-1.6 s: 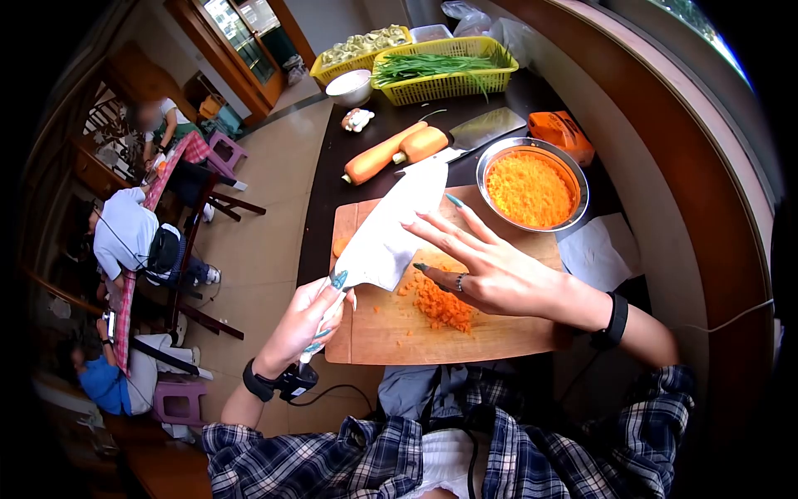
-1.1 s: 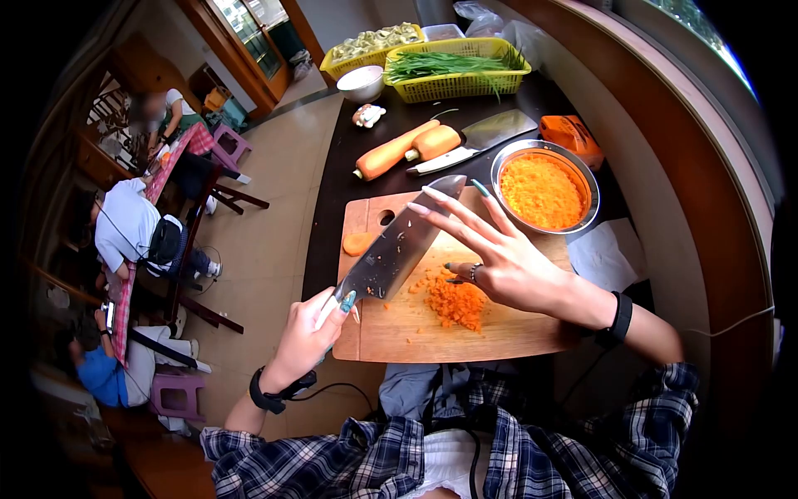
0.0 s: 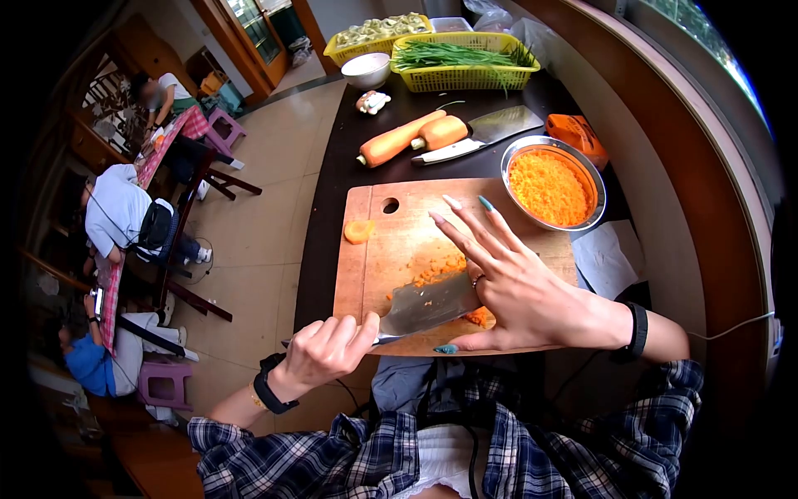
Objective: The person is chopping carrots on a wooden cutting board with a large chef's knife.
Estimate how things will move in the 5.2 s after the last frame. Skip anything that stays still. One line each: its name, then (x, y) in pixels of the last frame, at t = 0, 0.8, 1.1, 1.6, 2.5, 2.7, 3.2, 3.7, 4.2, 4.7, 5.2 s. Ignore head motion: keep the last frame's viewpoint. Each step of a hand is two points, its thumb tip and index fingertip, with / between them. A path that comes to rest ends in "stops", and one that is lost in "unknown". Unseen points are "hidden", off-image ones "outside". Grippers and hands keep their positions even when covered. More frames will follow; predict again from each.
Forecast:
large chef's knife with pale handle: (421, 308) (426, 333) (435, 329) (450, 318) (436, 316) (419, 317) (355, 249) (360, 249) (358, 247) (369, 273) (405, 280)
left hand: (358, 328)/(368, 315) (393, 332)/(397, 320) (392, 333)/(396, 322) (390, 337)/(394, 322) (372, 339)/(376, 324) (351, 349)/(349, 334) (318, 305)/(313, 305) (334, 309)/(326, 306) (332, 305)/(324, 302) (360, 337)/(353, 334) (403, 355)/(395, 345)
right hand: (455, 342)/(490, 292) (430, 364)/(457, 306) (446, 374)/(430, 298) (457, 279)/(465, 272) (473, 255)/(471, 256) (483, 232)/(475, 224) (508, 218)/(531, 211) (529, 207)/(538, 208) (527, 210)/(534, 209) stops

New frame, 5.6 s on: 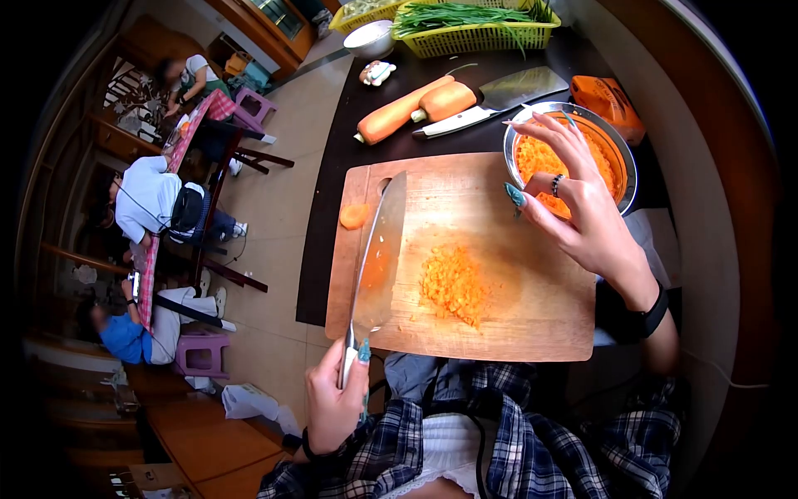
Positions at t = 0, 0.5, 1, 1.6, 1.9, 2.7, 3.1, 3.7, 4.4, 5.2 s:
large chef's knife with pale handle: (374, 272) (375, 295) (383, 265) (415, 245) (383, 194) (408, 207) (429, 246) (425, 251) (421, 262) (403, 255)
left hand: (362, 355)/(367, 345) (376, 377)/(382, 370) (378, 348)/(383, 331) (362, 332)/(367, 303) (340, 270)/(342, 238) (344, 274)/(356, 237) (345, 292)/(367, 263) (340, 301)/(359, 276) (356, 335)/(360, 305) (369, 339)/(366, 316)
right hand: (531, 200)/(539, 200) (529, 198)/(537, 197) (536, 195)/(539, 198) (536, 200)/(542, 199) (538, 201)/(544, 200) (554, 183)/(554, 177) stops

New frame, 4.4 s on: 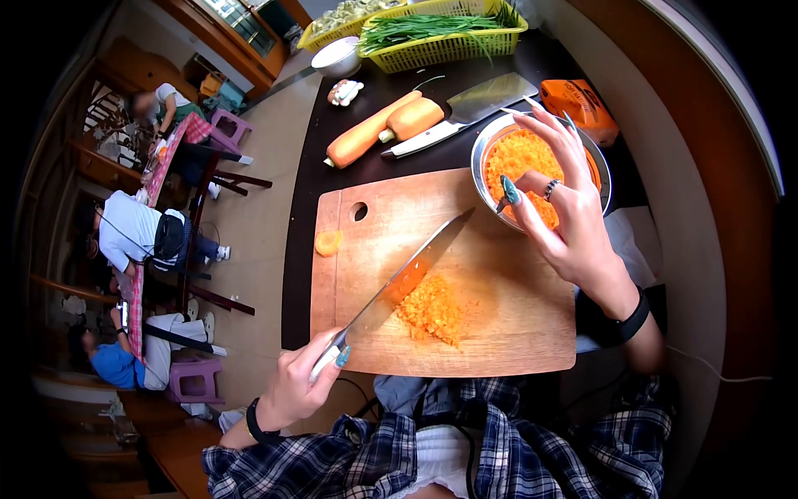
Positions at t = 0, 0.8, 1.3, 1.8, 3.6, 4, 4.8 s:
large chef's knife with pale handle: (397, 286) (379, 279) (374, 277) (387, 279) (392, 277) stops
left hand: (339, 360)/(340, 331) (352, 363)/(348, 340) (356, 370)/(351, 344) (367, 365)/(361, 337) (380, 371)/(368, 343) stops

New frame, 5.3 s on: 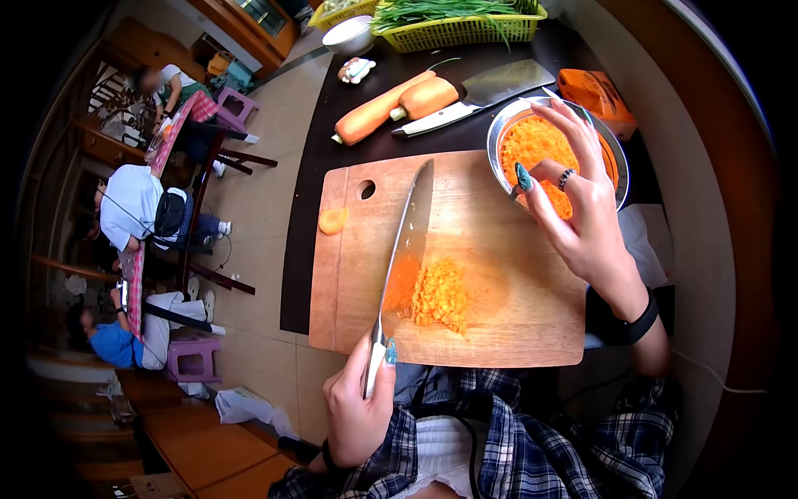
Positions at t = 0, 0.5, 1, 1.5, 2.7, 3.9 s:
large chef's knife with pale handle: (403, 261) (405, 262) (414, 283) (417, 278) (392, 265) (387, 275)
left hand: (385, 364)/(372, 333) (381, 369)/(371, 335) (396, 386)/(382, 355) (393, 388)/(379, 356) (378, 372)/(363, 341) (380, 364)/(365, 317)
right hand: (533, 187)/(538, 182) (533, 187)/(541, 184) (533, 187)/(538, 182) (537, 185)/(539, 182) (533, 185)/(540, 183) (465, 272)/(475, 261)

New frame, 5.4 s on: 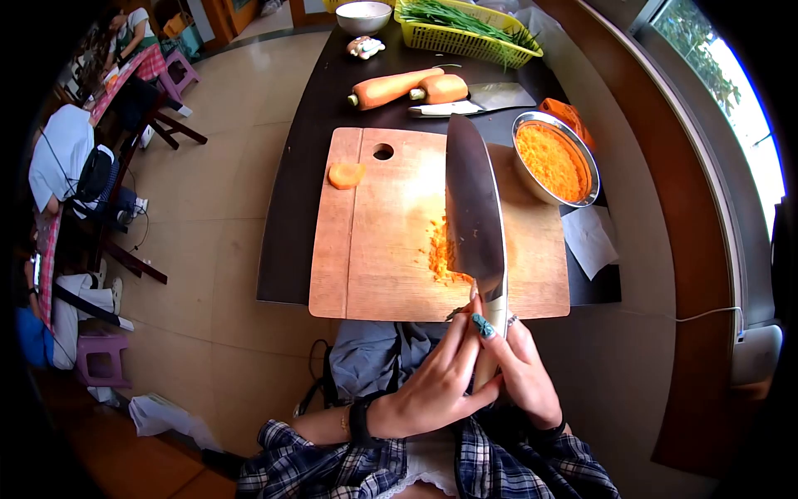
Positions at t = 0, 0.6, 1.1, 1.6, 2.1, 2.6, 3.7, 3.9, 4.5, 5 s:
large chef's knife with pale handle: (478, 231) (462, 251) (454, 245) (443, 245) (449, 235) stops
left hand: (496, 384)/(482, 305) (435, 401)/(456, 361) (428, 375)/(433, 364) (319, 239)/(331, 269) (330, 238)/(335, 271) (333, 239)/(340, 272) (339, 238)/(347, 271) stops
right hand: (484, 327)/(468, 315) (521, 327)/(508, 331) (509, 313)/(507, 318) (507, 314)/(505, 301) (509, 306)/(511, 296) (509, 308)/(512, 298) stops

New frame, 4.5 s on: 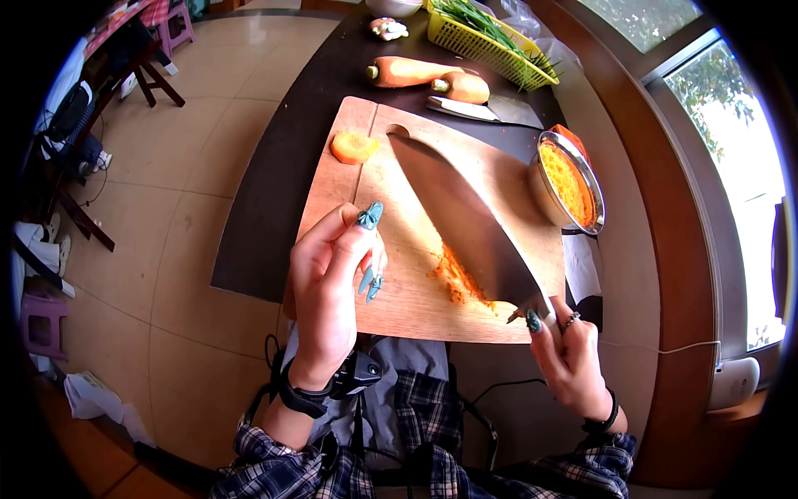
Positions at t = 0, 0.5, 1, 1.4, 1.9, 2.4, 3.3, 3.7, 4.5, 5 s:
left hand: (361, 218)/(363, 260) (362, 217)/(364, 261) (367, 222)/(368, 258) (368, 219)/(368, 259) (369, 221)/(368, 259) (383, 250)/(391, 271) outside outside outside unknown
right hand: (530, 329)/(533, 321) (532, 328)/(536, 322) (536, 328)/(539, 323) (534, 328)/(540, 327) (534, 327)/(538, 323) (534, 325)/(536, 316) (531, 320)/(540, 327) (536, 327)/(539, 326) (532, 334)/(536, 334) (534, 328)/(546, 337)

